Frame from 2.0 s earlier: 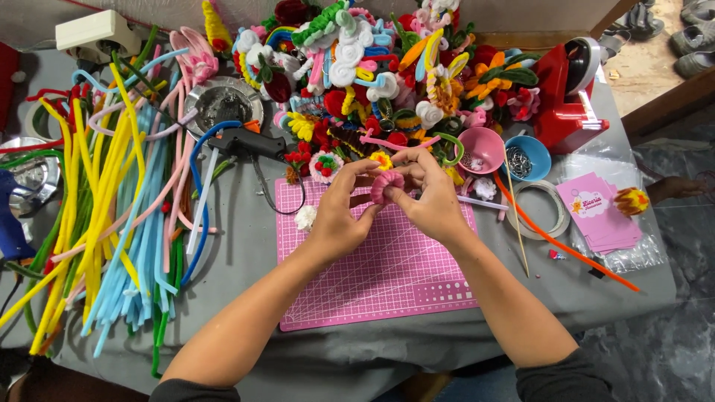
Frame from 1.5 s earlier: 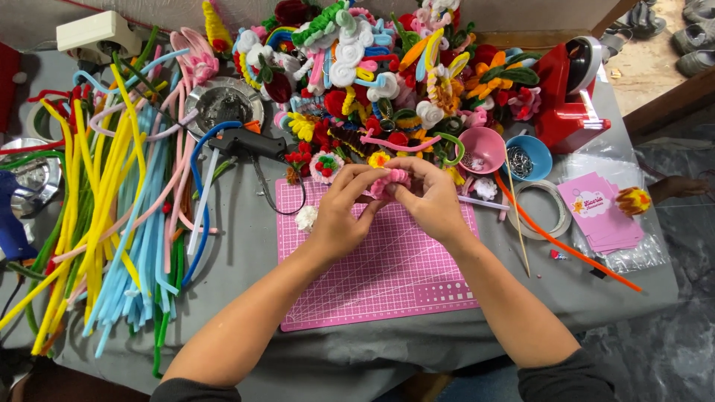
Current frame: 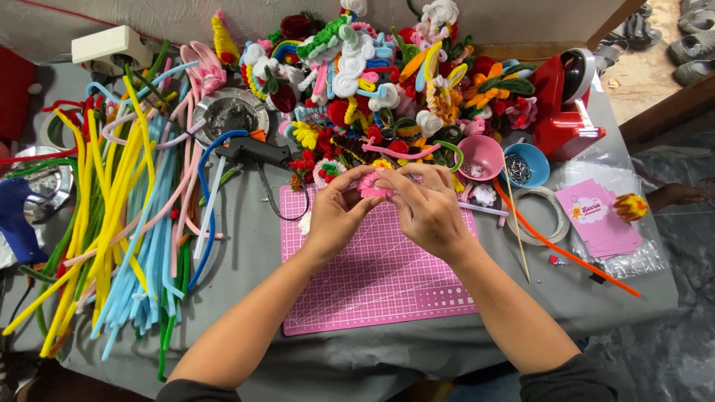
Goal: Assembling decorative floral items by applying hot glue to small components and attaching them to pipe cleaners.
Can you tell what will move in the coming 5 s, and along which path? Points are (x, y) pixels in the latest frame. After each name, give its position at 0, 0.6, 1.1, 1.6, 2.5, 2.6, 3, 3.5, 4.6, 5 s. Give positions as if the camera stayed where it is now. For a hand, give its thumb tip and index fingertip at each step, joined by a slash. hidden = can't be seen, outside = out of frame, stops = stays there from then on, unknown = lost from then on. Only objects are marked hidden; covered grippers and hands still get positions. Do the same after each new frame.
pink pipe-cleaner flower: (375, 186) (381, 184) (380, 181) (377, 185) (367, 217) (368, 216) (373, 214) (368, 208) (371, 207) (366, 202)
left hand: (382, 199)/(372, 167) (377, 194)/(377, 173) (378, 195)/(372, 160) (379, 191)/(375, 166) (372, 236)/(376, 206) (374, 234)/(375, 206) (372, 225)/(373, 204) (364, 219)/(371, 198) (368, 212)/(372, 204) (356, 222)/(356, 178)
right hand: (394, 189)/(383, 171) (392, 187)/(403, 149) (395, 187)/(395, 162) (398, 191)/(382, 177) (402, 187)/(395, 195) (393, 195)/(384, 197) (379, 206)/(373, 198) (374, 210)/(367, 199) (377, 205)/(369, 203) (395, 195)/(385, 190)

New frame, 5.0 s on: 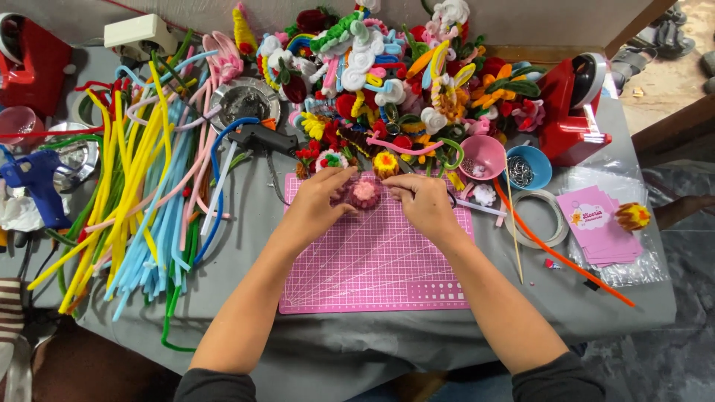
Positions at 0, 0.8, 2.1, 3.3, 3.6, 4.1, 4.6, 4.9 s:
small white flower: (298, 213) (298, 213) (298, 213) (298, 213) (282, 205) (259, 194) (253, 196) (253, 196)
left hand: (353, 212)/(356, 169) (368, 211)/(374, 181) (391, 168)/(396, 171) (338, 171)/(339, 171) (297, 220)/(305, 216) (273, 200)/(265, 199) (187, 181)/(178, 170) (137, 167)/(143, 156)
right hand: (394, 189)/(384, 183) (377, 195)/(374, 179) (393, 177)/(405, 167) (428, 159)/(414, 161) (401, 173)/(392, 177) (399, 174)/(388, 178) (396, 175)/(391, 178) (406, 167)/(396, 170)

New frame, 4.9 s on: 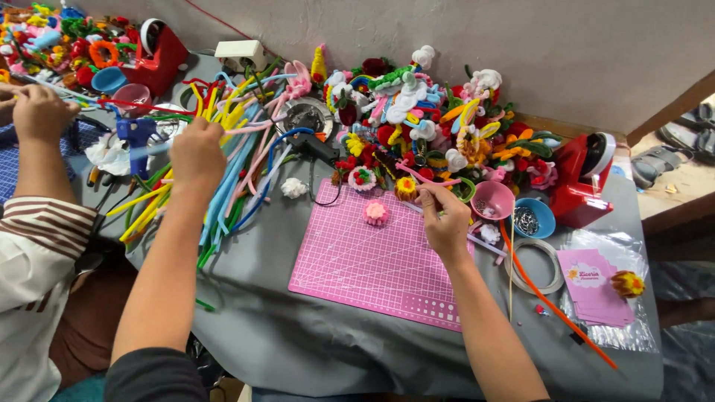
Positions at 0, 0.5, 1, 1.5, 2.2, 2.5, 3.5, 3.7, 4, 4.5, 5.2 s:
light pink pipe cleaner: (240, 131) (220, 73) (516, 195) (533, 201) (499, 189) (392, 158) (434, 159) (434, 162) (428, 158) (458, 174) (428, 158)
light blue pipe cleaner: (156, 148) (217, 124) (172, 123) (172, 123) (172, 123) (172, 123) (135, 139) (200, 184) (192, 182) stops
wooden skewer: (512, 262) (512, 262) (512, 262) (511, 231) (424, 197) (381, 181) (419, 160) (415, 162) (409, 160) (422, 170) (410, 105)
left hand: (213, 144)/(220, 137) (179, 109)/(177, 112) (422, 207)/(425, 204) (396, 198)/(396, 198) (402, 206)/(411, 193) (374, 169)/(386, 158) (202, 137)/(211, 133) (213, 133)/(214, 122) (255, 139)/(266, 136) (390, 161)/(400, 152) (358, 146)/(354, 121)
right hand: (423, 188)/(415, 189) (450, 192)/(436, 188) (468, 184)/(442, 181) (506, 244)/(526, 244) (497, 230)/(494, 227) (386, 189)/(386, 198) (439, 179)/(437, 183) (437, 181)/(434, 185) (428, 182)/(425, 188) (445, 175)/(443, 177) (438, 175)/(426, 167)

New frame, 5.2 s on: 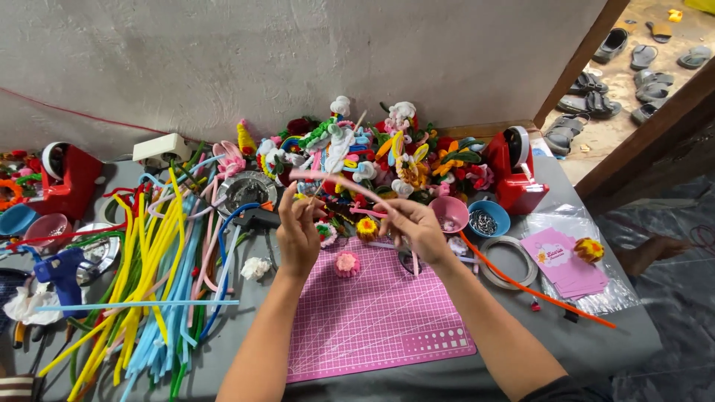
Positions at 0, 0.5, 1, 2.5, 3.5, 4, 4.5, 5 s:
light pink pipe cleaner: (374, 198) (363, 226) (369, 231) (424, 293) (418, 298) stops
wooden skewer: (341, 157) (315, 143) (319, 152) (383, 174) (415, 192) (419, 198) (427, 199) (429, 196)
left hand: (305, 208)/(293, 187) (311, 208)/(309, 190) (309, 202)/(323, 204) (361, 228)/(361, 199) (355, 223)/(363, 211) (353, 221)/(361, 216) (356, 225)/(368, 209) (357, 225)/(368, 210)
right hand: (390, 211)/(376, 206) (376, 235)/(358, 226) (382, 239)/(360, 226) (369, 219)/(365, 241) (373, 224)/(365, 216) (369, 224)/(363, 216) (375, 217)/(371, 213) (375, 221)/(372, 215)

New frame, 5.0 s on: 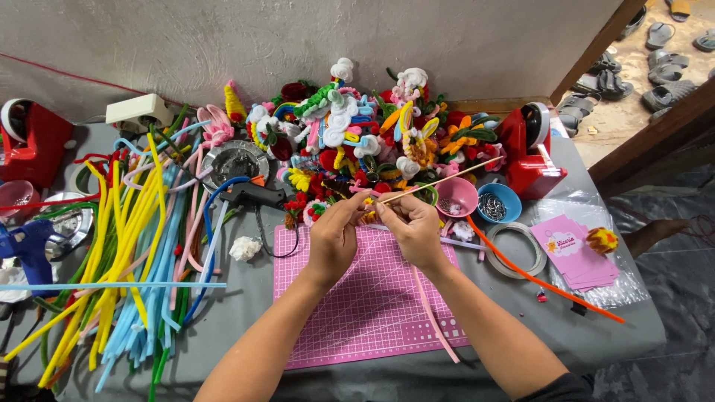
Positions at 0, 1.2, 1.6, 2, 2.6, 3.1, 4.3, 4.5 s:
light pink pipe cleaner: (421, 290) (421, 295) (432, 296) (426, 298) (422, 295) (429, 308) (501, 195) (480, 225)
wooden skewer: (440, 180) (435, 177) (421, 181) (424, 177) (441, 190) (440, 197) (436, 192) (436, 191)
left hand: (357, 209)/(371, 193) (369, 211)/(374, 214) (367, 208)/(370, 218) (357, 205)/(363, 220) (373, 211)/(368, 200) (354, 206)/(366, 207) (356, 215)/(370, 223) (349, 210)/(362, 212)
right hand: (378, 206)/(375, 199) (371, 208)/(369, 205) (369, 217)/(364, 213) (366, 213)/(362, 220) (377, 207)/(373, 203) (373, 209)/(369, 209) (386, 220)/(392, 219) (380, 217)/(385, 220)

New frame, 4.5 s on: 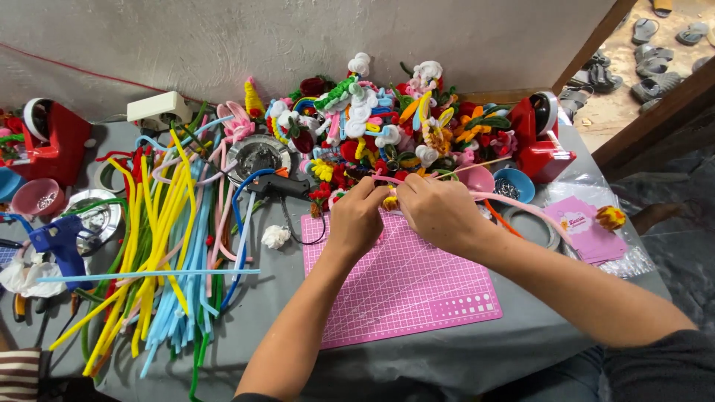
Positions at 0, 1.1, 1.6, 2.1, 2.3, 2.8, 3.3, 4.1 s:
light pink pipe cleaner: (503, 200) (517, 204) (488, 224) (487, 238) (403, 213) (403, 231) (506, 189) (486, 198)
wooden skewer: (458, 171) (451, 165) (443, 167) (435, 153) (459, 201) (466, 247) (460, 216) (452, 168)
orange pipe cleaner: (503, 221) (610, 136) (513, 242) (504, 232) (417, 172) (420, 174) (421, 176) (509, 238)
left hand: (375, 193)/(388, 194) (373, 193)/(383, 199) (390, 193)/(385, 197) (391, 197)/(394, 209) (400, 213)/(401, 225) (384, 233)/(399, 237) (397, 220)/(404, 220) (395, 203)/(401, 210)
right hand: (407, 197)/(411, 200) (407, 194)/(406, 194) (404, 191)/(403, 191) (400, 200)/(401, 201) (408, 213)/(411, 215) (411, 228)/(421, 233) (416, 210)/(423, 210) (409, 207)/(406, 205)

